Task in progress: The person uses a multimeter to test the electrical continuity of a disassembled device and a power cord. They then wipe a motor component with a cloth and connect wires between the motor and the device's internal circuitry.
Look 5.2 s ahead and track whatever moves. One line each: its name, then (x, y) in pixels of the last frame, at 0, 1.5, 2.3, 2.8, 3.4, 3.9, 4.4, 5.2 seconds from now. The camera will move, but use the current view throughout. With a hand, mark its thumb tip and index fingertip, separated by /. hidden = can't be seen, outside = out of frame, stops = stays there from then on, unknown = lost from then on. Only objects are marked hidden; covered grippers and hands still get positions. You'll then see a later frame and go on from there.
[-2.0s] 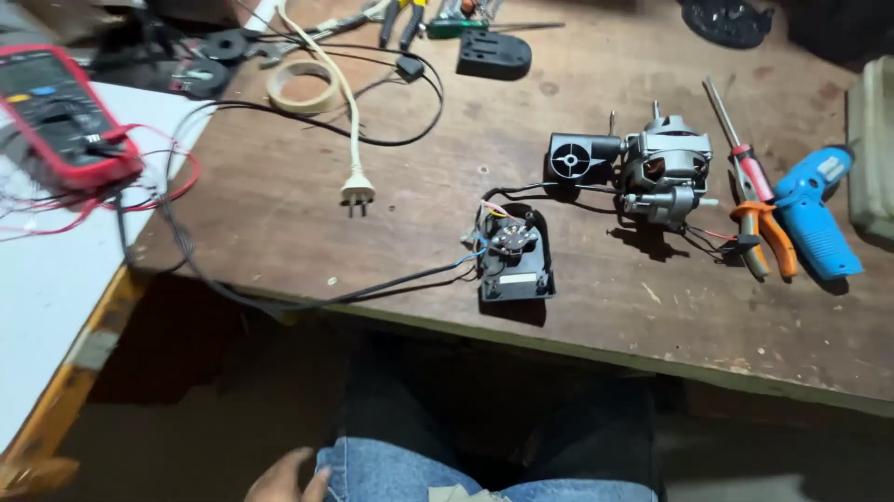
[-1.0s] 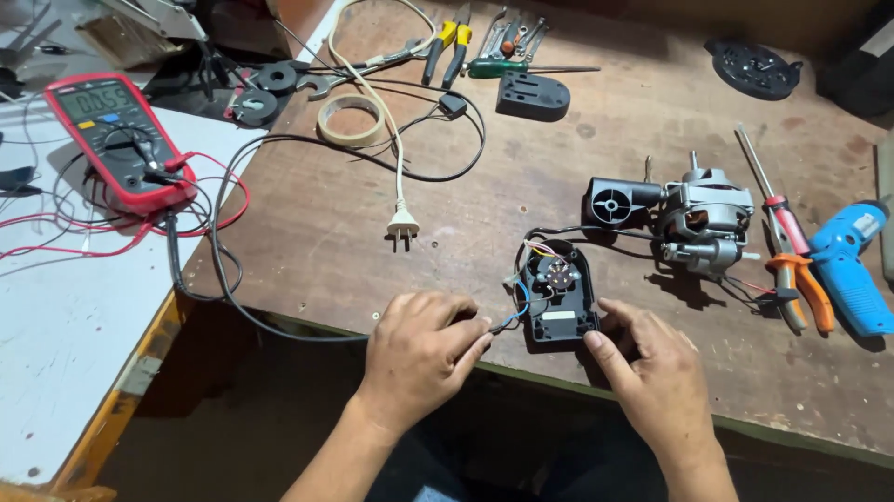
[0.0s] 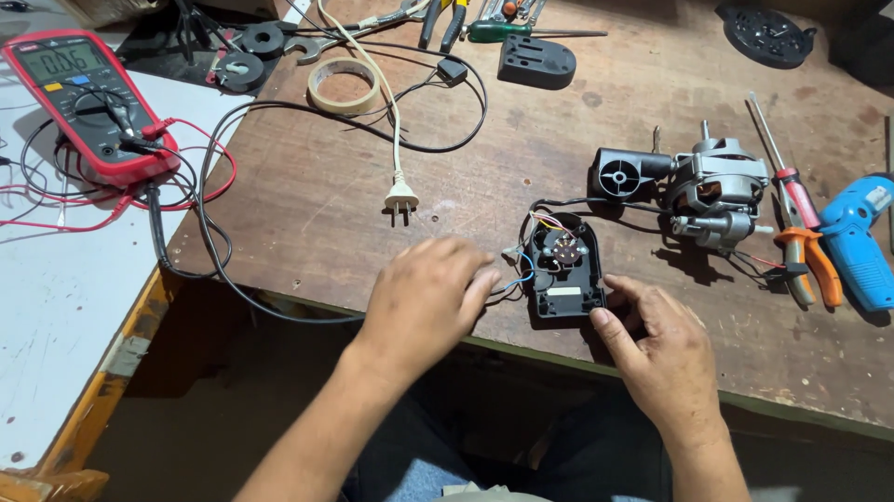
left hand: (501, 275)/(491, 263) (509, 241)/(512, 237) (511, 245)/(514, 235) (514, 242)/(522, 228) (512, 243)/(518, 230) (512, 242)/(516, 231) (513, 243)/(515, 230) (521, 245)/(527, 233)

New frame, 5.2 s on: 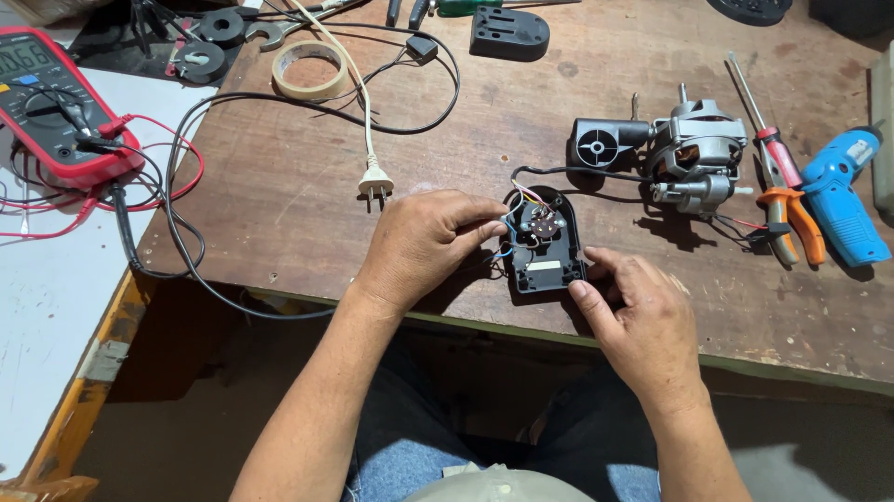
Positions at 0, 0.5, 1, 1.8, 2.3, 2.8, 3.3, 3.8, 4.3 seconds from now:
black switch housing with wires: (542, 243) (544, 243) (549, 242) (565, 243) (564, 234) (566, 228) (549, 230) (543, 232) (535, 237)
left hand: (501, 224)/(507, 210) (497, 222)/(502, 208) (494, 224)/(495, 212) (512, 213)/(511, 185) (533, 206)/(534, 191) (515, 183)/(513, 163) (487, 164)/(490, 157) (481, 158)/(485, 150) (475, 161)/(480, 147)

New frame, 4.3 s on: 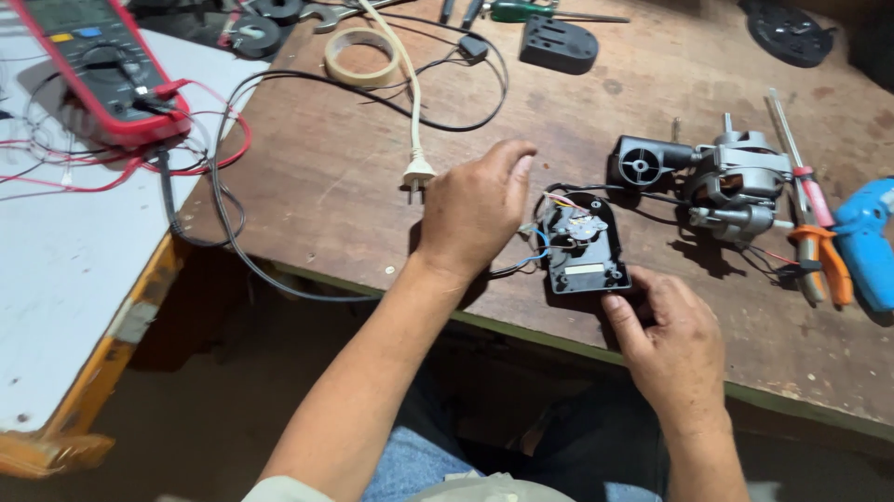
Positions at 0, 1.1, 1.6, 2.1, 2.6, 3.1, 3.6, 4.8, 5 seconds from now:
red digital multimeter: (103, 67) (103, 67) (103, 67) (103, 67) (92, 40) outside (253, 80) (181, 73) (181, 73)
red test probe: hidden hidden hidden hidden hidden (124, 142) hidden outside outside
black test probe: (168, 191) (168, 191) (168, 191) (168, 191) (168, 191) (164, 289) (309, 44) (308, 6) (313, 29)
left hand: (527, 163)/(532, 150) (453, 394)/(454, 379) (95, 70)/(107, 70) outside/(17, 69) (86, 35)/(100, 44) (6, 15)/(36, 16) (229, 72)/(219, 85) outside (17, 63)/outside

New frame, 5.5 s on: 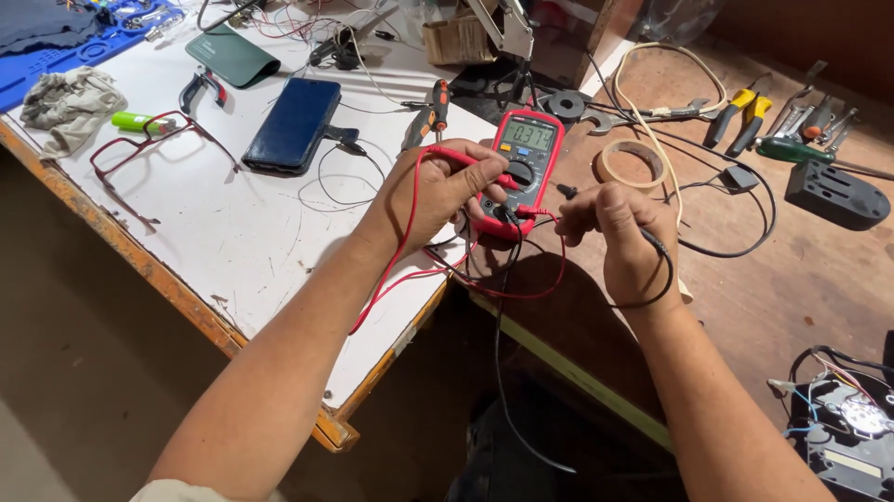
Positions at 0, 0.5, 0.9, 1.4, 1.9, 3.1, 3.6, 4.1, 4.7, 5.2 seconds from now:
red test probe: (472, 163) (483, 174) (474, 160) (470, 159) (474, 170) (576, 330) (566, 333) (568, 337) (560, 291) (491, 163)
black test probe: (603, 209) (580, 224) (614, 195) (577, 195) hidden (697, 345) (660, 345) (653, 350) (674, 343) (668, 344)
left hand: (505, 159)/(509, 164) (513, 173)/(517, 171) (497, 164)/(505, 154) (488, 169)/(486, 152) (488, 173)/(486, 161) (597, 327)/(609, 314) (585, 337)/(591, 326) (587, 336)/(592, 325) (587, 287)/(602, 272) (507, 160)/(515, 141)
right hand: (603, 183)/(553, 209) (562, 204)/(535, 209) (591, 176)/(578, 171) (560, 173)/(559, 160) (513, 171)/(534, 161) (687, 328)/(670, 319) (655, 364)/(645, 335) (650, 366)/(635, 337) (678, 359)/(656, 334) (676, 361)/(656, 333)

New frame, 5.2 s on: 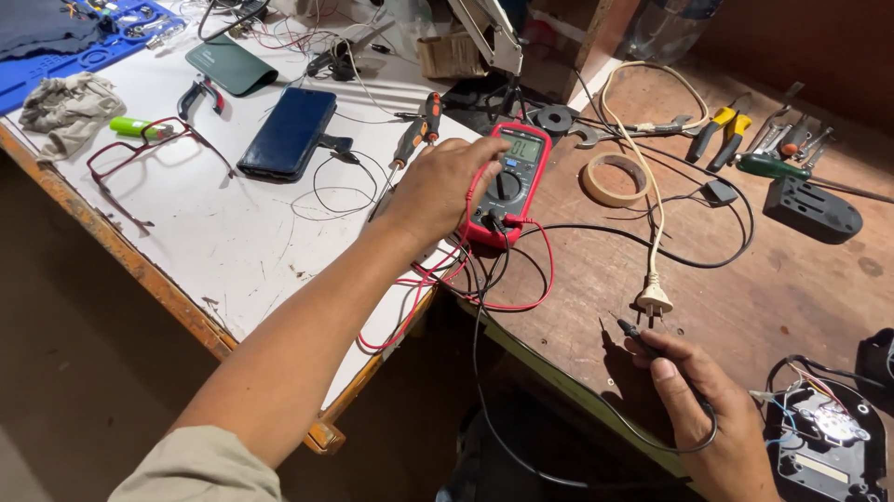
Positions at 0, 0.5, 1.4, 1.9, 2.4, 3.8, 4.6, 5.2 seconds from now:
red test probe: (482, 170) (548, 266) (574, 338) (618, 286) (617, 293) (625, 294) (614, 293) (614, 293)
black test probe: (651, 349) (663, 349) (655, 353) (713, 343) (708, 344) (702, 341) (701, 345) (707, 347)
left hand: (498, 168)/(506, 150) (579, 267)/(589, 237) (601, 344)/(607, 331) (646, 292)/(653, 292) (642, 299)/(647, 298) (635, 299)/(640, 304) (633, 296)/(646, 293) (641, 299)/(652, 296)
right hand: (658, 365)/(640, 338) (667, 365)/(651, 336) (662, 365)/(644, 342) (729, 340)/(717, 328) (713, 339)/(701, 328) (719, 343)/(702, 336) (705, 345)/(693, 330) (712, 349)/(702, 331)

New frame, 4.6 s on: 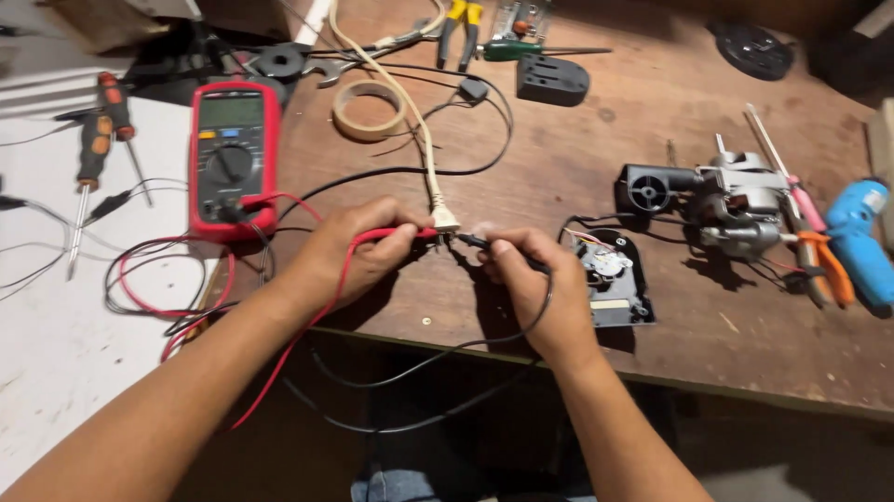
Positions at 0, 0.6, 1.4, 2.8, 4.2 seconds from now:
red test probe: (398, 233) (394, 234) (393, 232) (401, 258) (404, 253)
black test probe: (489, 247) (489, 249) (646, 202) (625, 375) (613, 362)
left hand: (415, 228)/(428, 220) (419, 230)/(432, 221) (416, 239)/(411, 205) (421, 253)/(423, 225) (425, 248)/(425, 218)
right hand: (491, 246)/(479, 236) (492, 249)/(481, 235) (624, 228)/(620, 219) (597, 396)/(604, 374) (602, 382)/(588, 378)

